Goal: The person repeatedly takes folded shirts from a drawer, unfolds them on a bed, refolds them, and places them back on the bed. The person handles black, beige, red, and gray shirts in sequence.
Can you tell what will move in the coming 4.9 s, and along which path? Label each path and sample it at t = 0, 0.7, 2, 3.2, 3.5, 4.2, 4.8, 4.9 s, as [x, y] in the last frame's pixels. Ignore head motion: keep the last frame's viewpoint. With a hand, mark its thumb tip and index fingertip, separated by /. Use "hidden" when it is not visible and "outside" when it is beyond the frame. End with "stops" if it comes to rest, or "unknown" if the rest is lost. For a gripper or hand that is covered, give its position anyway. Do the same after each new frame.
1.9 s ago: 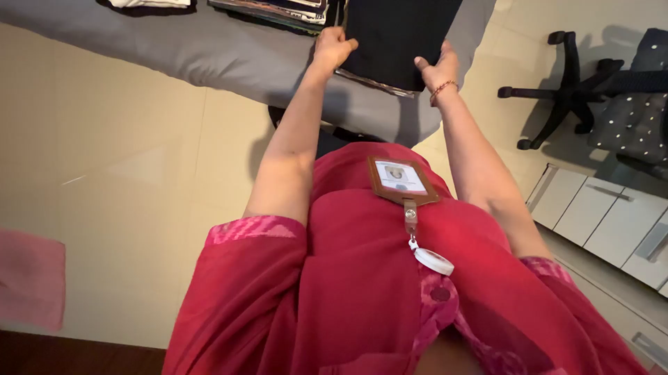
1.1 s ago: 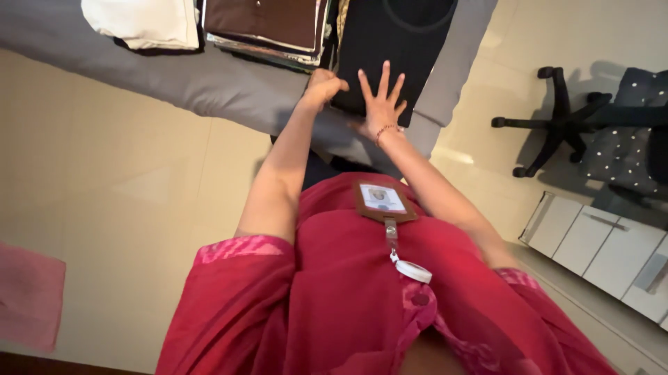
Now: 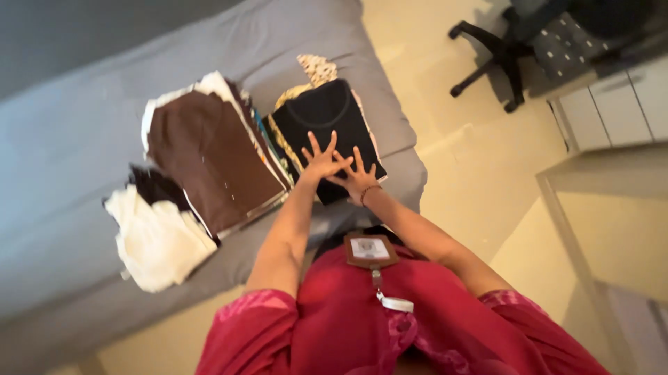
left hand: [352, 160]/[332, 132] [389, 186]/[369, 145] outside outside outside outside outside outside
right hand: [350, 203]/[326, 177] [369, 226]/[366, 206] outside outside outside outside outside outside

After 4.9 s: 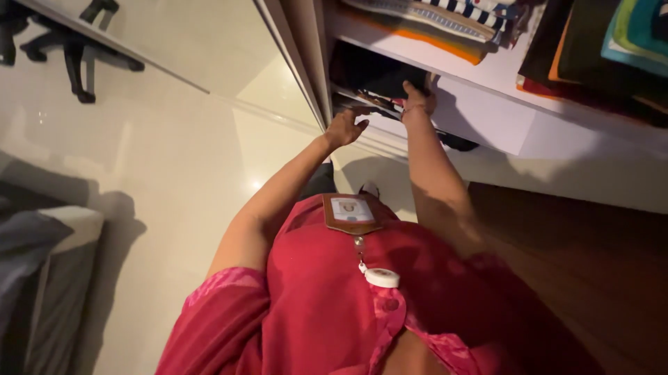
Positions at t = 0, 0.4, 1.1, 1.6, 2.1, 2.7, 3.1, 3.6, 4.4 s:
dark green shirt: [380, 71] [377, 70] [393, 121] [322, 166] [240, 270] [159, 363] outside outside outside
left hand: [367, 120]/[368, 110] [365, 110]/[368, 106] [360, 122]/[354, 104] [279, 172]/[275, 157] [210, 299]/[217, 286] outside outside outside outside
right hand: [406, 78]/[419, 77] [409, 82]/[394, 79] [429, 148]/[408, 116] [364, 171]/[337, 149] [268, 261]/[236, 251] [165, 356]/[140, 358] outside outside outside

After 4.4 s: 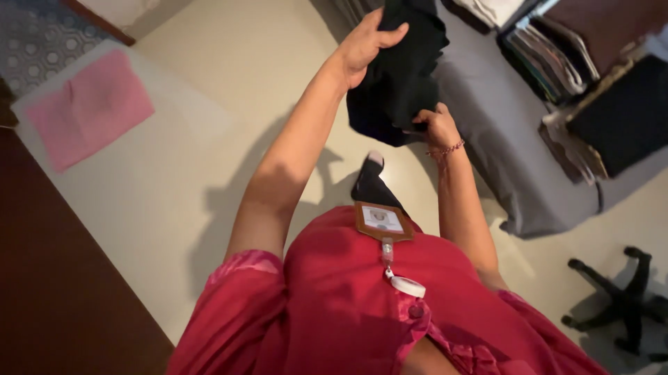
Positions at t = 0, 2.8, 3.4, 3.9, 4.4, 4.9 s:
dark green shirt: [398, 71] outside outside outside outside outside
right hand: [418, 115]/[423, 106] outside outside outside outside outside

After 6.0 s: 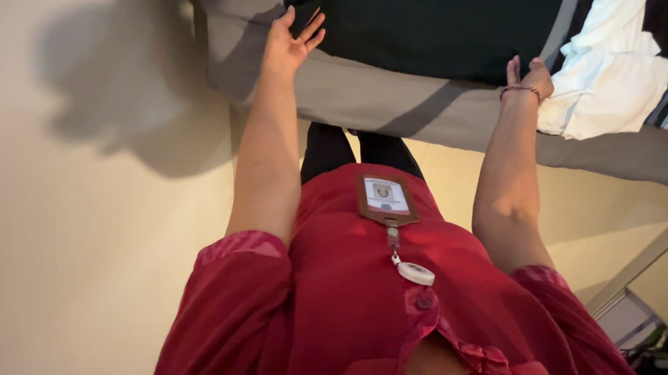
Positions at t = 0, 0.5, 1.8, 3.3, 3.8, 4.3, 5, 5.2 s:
dark green shirt: [428, 29] [427, 18] [423, 12] [419, 30] stops
right hand: [535, 65]/[536, 59] [544, 55]/[545, 50] outside [513, 49]/[529, 37] [516, 29]/[516, 19] [475, 20]/outside [518, 44]/[553, 36] [522, 42]/[548, 39]

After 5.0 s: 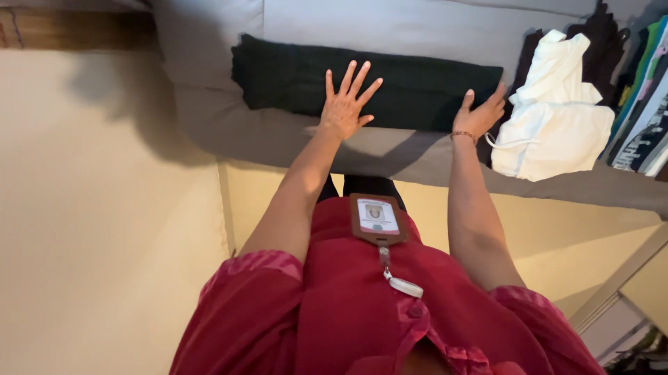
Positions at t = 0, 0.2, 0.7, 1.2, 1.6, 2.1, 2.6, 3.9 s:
dark green shirt: [371, 87] [368, 89] [302, 89] [293, 83] [295, 81] [256, 89] [354, 166] outside
left hand: [372, 119]/[381, 77] [378, 115]/[380, 73] [278, 63]/[312, 61] [261, 68]/[257, 56] [248, 65]/[234, 49] [247, 66]/[275, 66] [326, 132]/[357, 128] [662, 255]/[642, 241]
right hand: [470, 92]/[502, 85] [473, 90]/[499, 86] [321, 105]/[327, 77] [320, 122]/[320, 88] [344, 93]/[368, 75] [272, 135]/[266, 99] [347, 226]/[344, 196] outside

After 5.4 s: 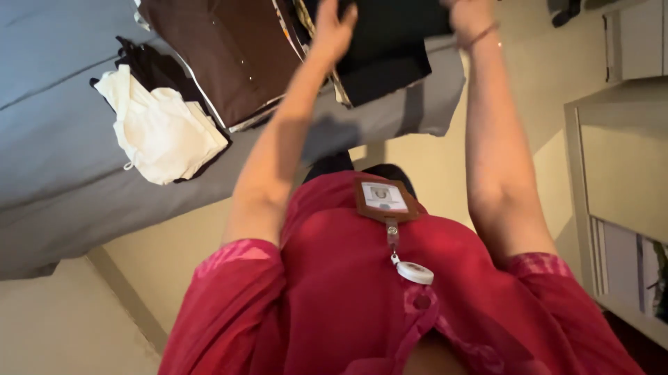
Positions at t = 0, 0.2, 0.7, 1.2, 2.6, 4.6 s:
dark green shirt: [391, 21] [380, 41] [386, 59] stops
left hand: [346, 18]/outside [355, 63]/[347, 18] [354, 79]/[338, 38] [355, 83]/[364, 63] [369, 66]/[329, 44] [363, 22]/[342, 22]

